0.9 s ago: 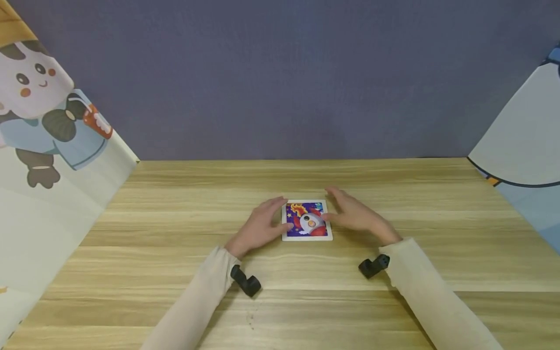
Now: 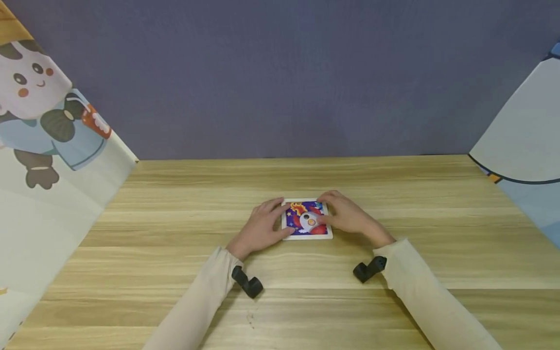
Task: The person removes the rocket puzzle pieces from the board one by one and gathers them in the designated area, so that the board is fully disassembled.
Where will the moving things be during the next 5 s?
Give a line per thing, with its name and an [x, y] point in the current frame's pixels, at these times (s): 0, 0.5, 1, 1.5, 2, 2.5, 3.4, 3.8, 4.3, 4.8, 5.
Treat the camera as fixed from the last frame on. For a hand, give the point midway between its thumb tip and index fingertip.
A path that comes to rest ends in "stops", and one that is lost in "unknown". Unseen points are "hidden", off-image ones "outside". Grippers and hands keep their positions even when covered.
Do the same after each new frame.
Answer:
blue and red corner puzzle piece: [317, 206] [317, 206] [317, 206] [317, 206] [318, 207] [317, 209] [317, 210] [328, 206] [353, 203] [376, 209] [378, 210]
right hand: [320, 210] [320, 210] [320, 210] [319, 212] [321, 211] [319, 213] [323, 207] [333, 201] [360, 198] [382, 203] [385, 203]

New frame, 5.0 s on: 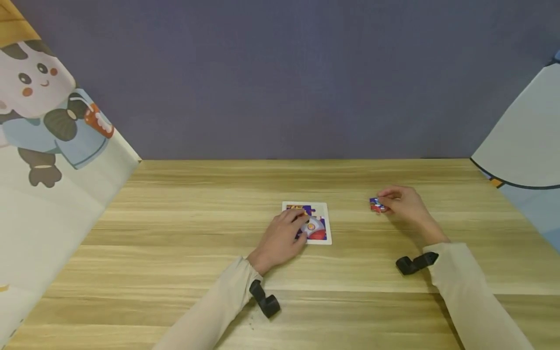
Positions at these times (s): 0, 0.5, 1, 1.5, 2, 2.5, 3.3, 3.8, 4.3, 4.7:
right hand: [384, 198] [387, 199] [384, 204] [383, 207] [377, 207] [362, 210] [333, 221] [333, 215] [333, 215] [329, 214]

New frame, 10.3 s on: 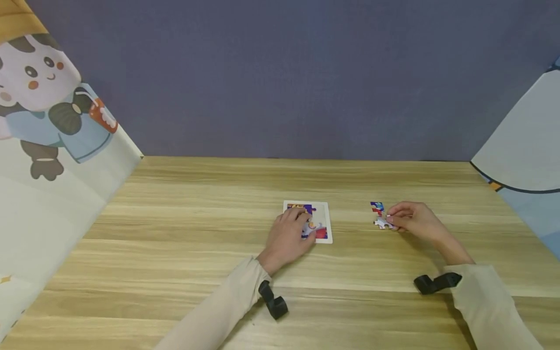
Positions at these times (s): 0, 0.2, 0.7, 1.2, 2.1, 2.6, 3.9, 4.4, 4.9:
right hand: [392, 218] [390, 222] [391, 222] [389, 227] [387, 226] [376, 224] [327, 228] [322, 230] [322, 231]

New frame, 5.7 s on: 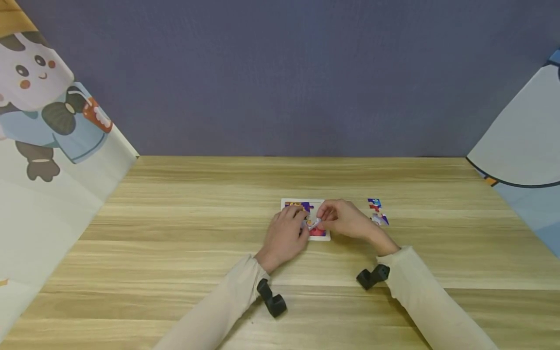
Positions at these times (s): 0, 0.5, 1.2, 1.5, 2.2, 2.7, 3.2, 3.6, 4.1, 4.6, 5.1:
red and white corner puzzle piece: [317, 229] [317, 229] [325, 233] [335, 236] [363, 234] [380, 234] [390, 238] [392, 240] [388, 240] stops
right hand: [321, 225] [321, 225] [328, 228] [336, 229] [367, 228] [385, 228] [393, 234] [395, 236] [394, 238] stops

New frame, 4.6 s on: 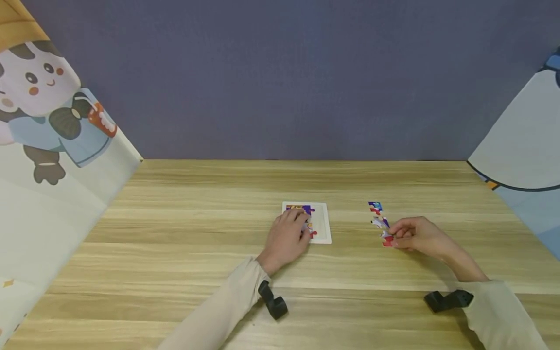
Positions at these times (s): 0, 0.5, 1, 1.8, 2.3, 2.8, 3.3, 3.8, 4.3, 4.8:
left hand: [311, 224] [310, 224] [310, 221] [310, 224] [310, 223] [309, 223] [309, 221] [306, 220] [296, 222] [295, 223]
right hand: [394, 241] [394, 242] [395, 232] [361, 221] [339, 215] [322, 211] [316, 212] stops

